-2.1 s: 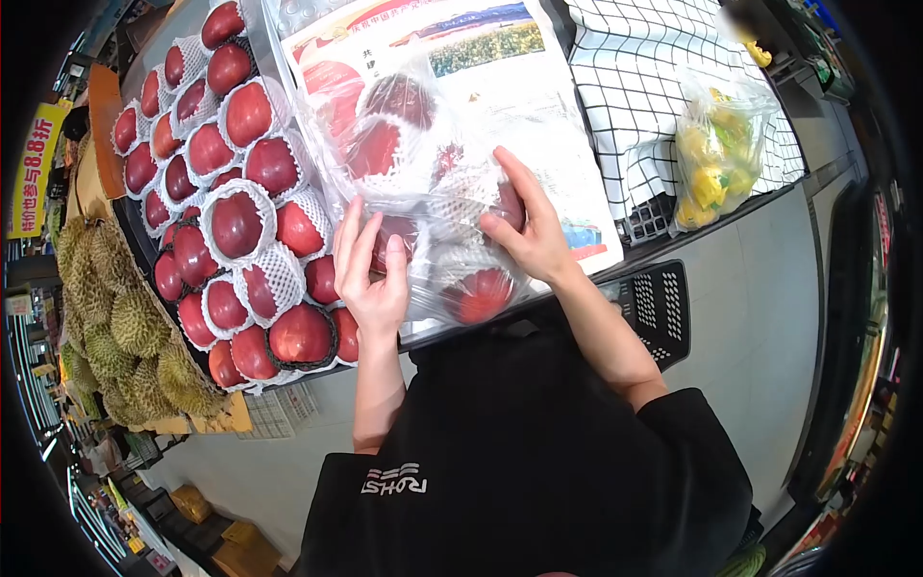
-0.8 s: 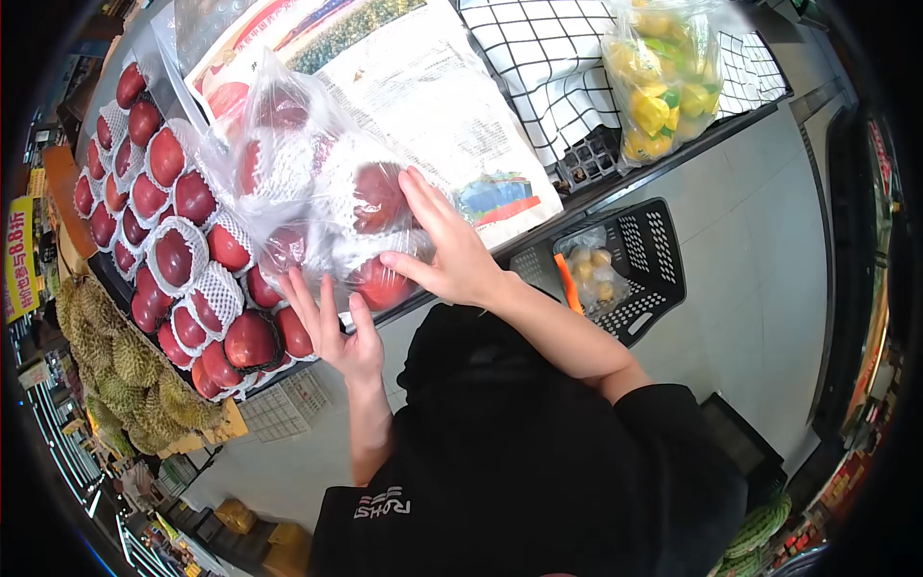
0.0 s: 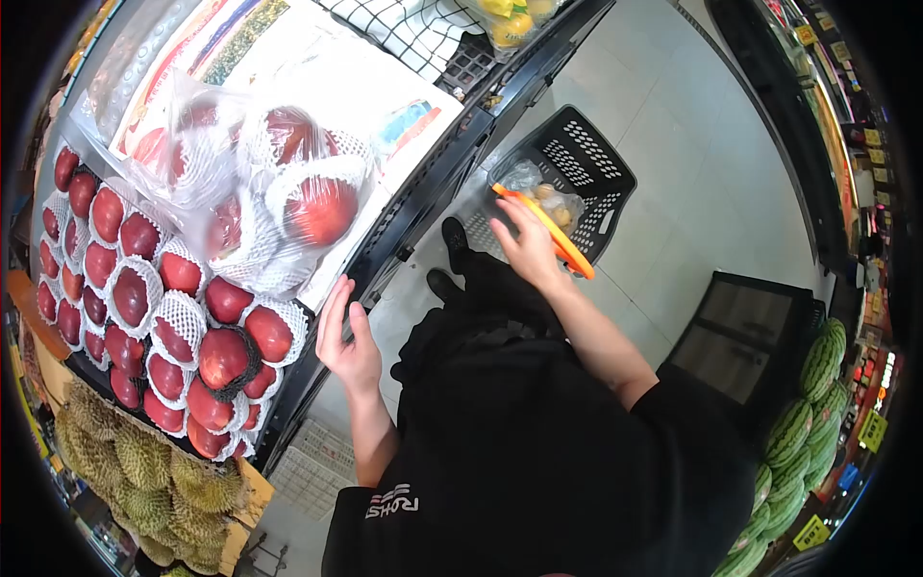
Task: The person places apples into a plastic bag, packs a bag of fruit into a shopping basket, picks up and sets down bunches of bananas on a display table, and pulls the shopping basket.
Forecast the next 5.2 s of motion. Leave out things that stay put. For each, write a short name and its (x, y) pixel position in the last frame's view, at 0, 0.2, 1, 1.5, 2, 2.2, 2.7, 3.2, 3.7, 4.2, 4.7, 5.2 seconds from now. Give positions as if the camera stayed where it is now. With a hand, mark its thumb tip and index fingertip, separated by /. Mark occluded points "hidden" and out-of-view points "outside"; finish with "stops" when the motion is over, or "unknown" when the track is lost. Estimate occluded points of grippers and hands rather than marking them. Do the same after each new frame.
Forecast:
black shopping basket with orange handle: (560, 195) (565, 193) (594, 181) (623, 165) (635, 136) (640, 117) (629, 92) (631, 79) (642, 66) (639, 58) (626, 69) (619, 32)
printed plastic bag of yellow fruit: (512, 17) (512, 17) (512, 17) (512, 17) (512, 17) (512, 17) (512, 17) (512, 17) (512, 17) (512, 17) (512, 17) outside
left hand: (353, 303)/(345, 283) (404, 302)/(396, 283) (541, 239)/(527, 215) (590, 196)/(583, 176) (622, 161)/(611, 149) (633, 151)/(622, 139) (639, 132)/(627, 125) (646, 111)/(633, 106) (652, 86)/(639, 85) (651, 76)/(640, 74) (605, 13)/(597, 10) outside
right hand: (494, 226)/(502, 203) (551, 247)/(563, 231) (567, 238)/(570, 237) (593, 216)/(595, 215) (621, 182)/(623, 181) (635, 163)/(640, 173) (650, 132)/(650, 148) (652, 115)/(652, 129) (659, 95)/(657, 107) (657, 84)/(656, 96) (650, 98)/(649, 108) outside

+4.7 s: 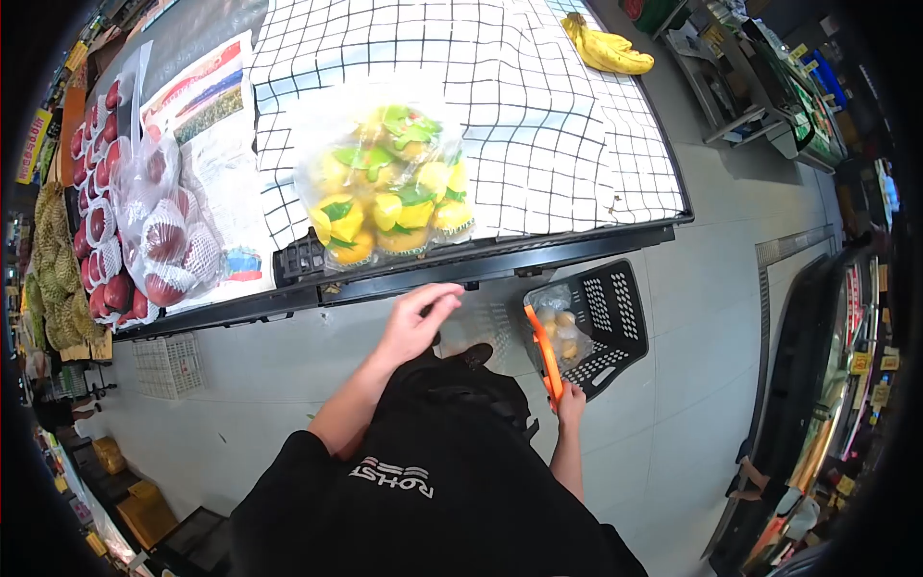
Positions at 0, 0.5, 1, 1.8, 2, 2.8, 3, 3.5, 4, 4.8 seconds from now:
black shopping basket with orange handle: (588, 329) (593, 301) stops
left hand: (453, 302)/(459, 289) (329, 156)/(294, 134) (316, 156)/(322, 146) (335, 136)/(337, 127) (350, 110)/(353, 101) (325, 127)/(336, 125) (329, 124)/(341, 122) (321, 119)/(335, 128) (315, 117)/(329, 113) (358, 175)/(356, 117)
right hand: (563, 380)/(556, 386) (492, 226)/(497, 214) (405, 112)/(422, 99) (421, 118)/(416, 121) (419, 113)/(408, 112) (394, 140)/(402, 104) (387, 144)/(380, 109) (390, 159)/(391, 150) (399, 126)/(409, 119) (391, 116)/(395, 111)

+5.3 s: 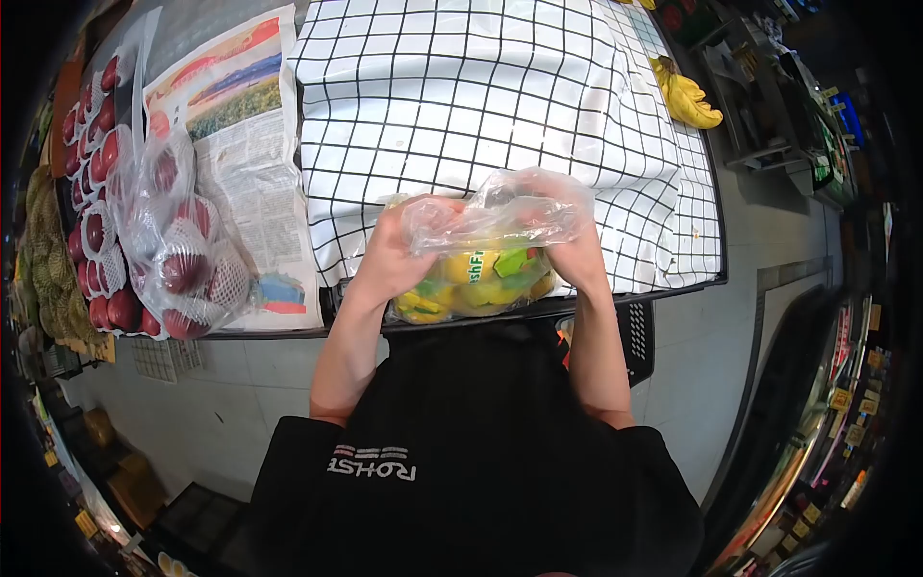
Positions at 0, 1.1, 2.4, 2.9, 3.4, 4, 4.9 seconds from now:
printed plastic bag of yellow fruit: (480, 255) (488, 248) (466, 249) (468, 240) (506, 275) (512, 305) (495, 239)
left hand: (441, 238)/(461, 214) (457, 211)/(461, 203) (395, 229)/(374, 179) (401, 185)/(422, 192) (429, 318)/(431, 302) (505, 377)/(491, 354) (416, 213)/(419, 198)
right hand: (518, 216)/(529, 180) (562, 221)/(535, 215) (529, 186)/(520, 190) (561, 182)/(542, 183) (601, 225)/(588, 215) (625, 271)/(599, 249) (593, 205)/(579, 193)

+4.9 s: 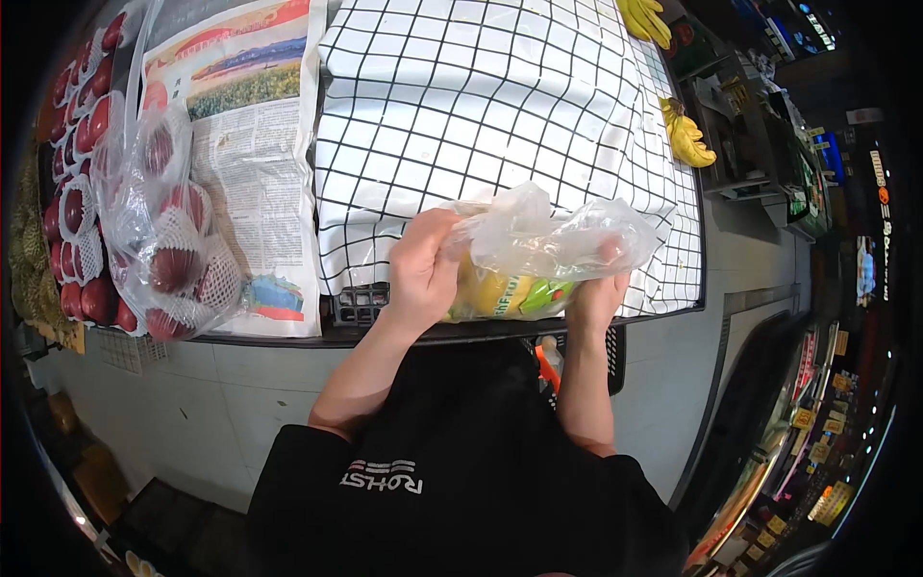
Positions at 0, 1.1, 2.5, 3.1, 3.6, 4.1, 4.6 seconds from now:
printed plastic bag of yellow fruit: (526, 267) (501, 254) stops
left hand: (460, 236)/(463, 221) (440, 200)/(449, 196) stops
right hand: (613, 241)/(599, 228) (569, 221)/(546, 223) (579, 222)/(550, 221) stops

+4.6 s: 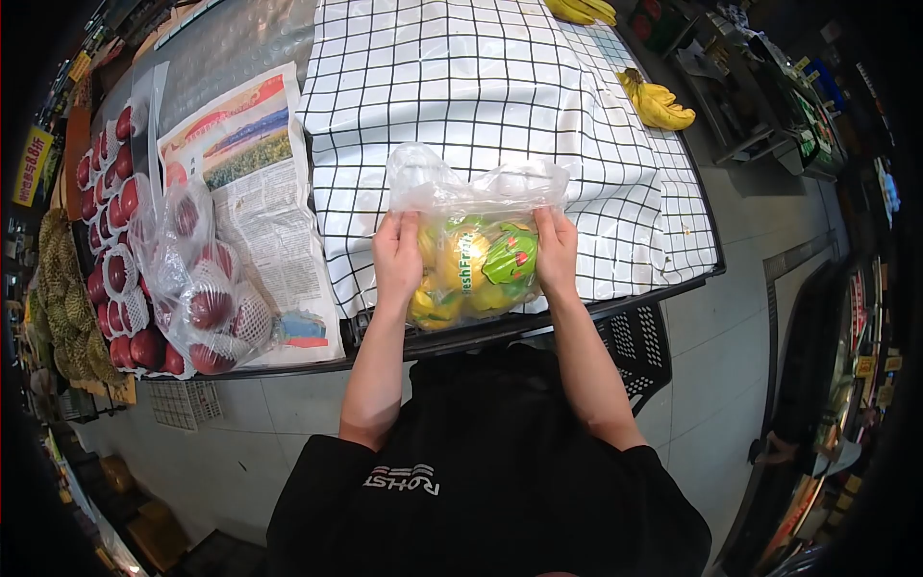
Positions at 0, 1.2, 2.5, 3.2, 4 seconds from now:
printed plastic bag of yellow fruit: (473, 248) (472, 247) (470, 248) (473, 255) (493, 286)
left hand: (409, 211)/(422, 208) (388, 213)/(414, 208) (380, 211)/(407, 208) (409, 218)/(427, 218) (368, 276)/(372, 250)
right hand: (540, 206)/(521, 209) (541, 205)/(521, 203) (542, 202)/(522, 201) (548, 202)/(523, 205) (592, 244)/(559, 238)

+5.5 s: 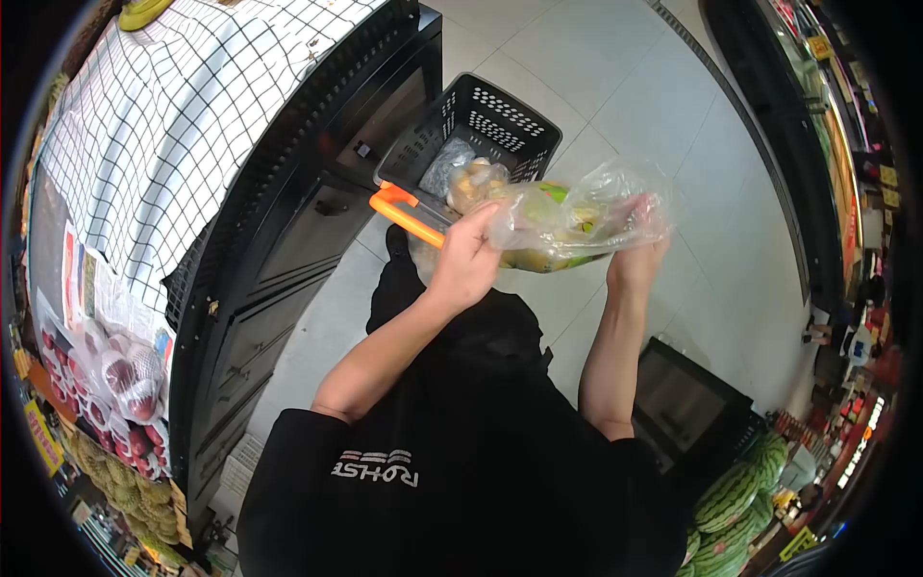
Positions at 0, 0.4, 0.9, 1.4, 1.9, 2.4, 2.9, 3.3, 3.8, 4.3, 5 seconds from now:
printed plastic bag of yellow fruit: (560, 224) (564, 203) (511, 144) (484, 135) (453, 145) (447, 150) (446, 164) stops
left hand: (507, 229)/(520, 211) (522, 214)/(528, 205) (483, 192)/(492, 181) (464, 154)/(466, 156) (443, 165)/(448, 170) (440, 173)/(436, 175) (437, 196)/(437, 194) (449, 181)/(441, 184) (469, 172)/(468, 175) (430, 227)/(422, 217) (411, 360)/(415, 358)
right hand: (640, 199)/(628, 199) (616, 178)/(605, 186) (557, 126)/(550, 136) (510, 111)/(504, 125) (468, 128)/(464, 134) (462, 138)/(459, 144) (454, 154)/(451, 158) (467, 151)/(466, 149) (520, 172)/(519, 177) (446, 231)/(438, 233) (421, 249)/(427, 233)

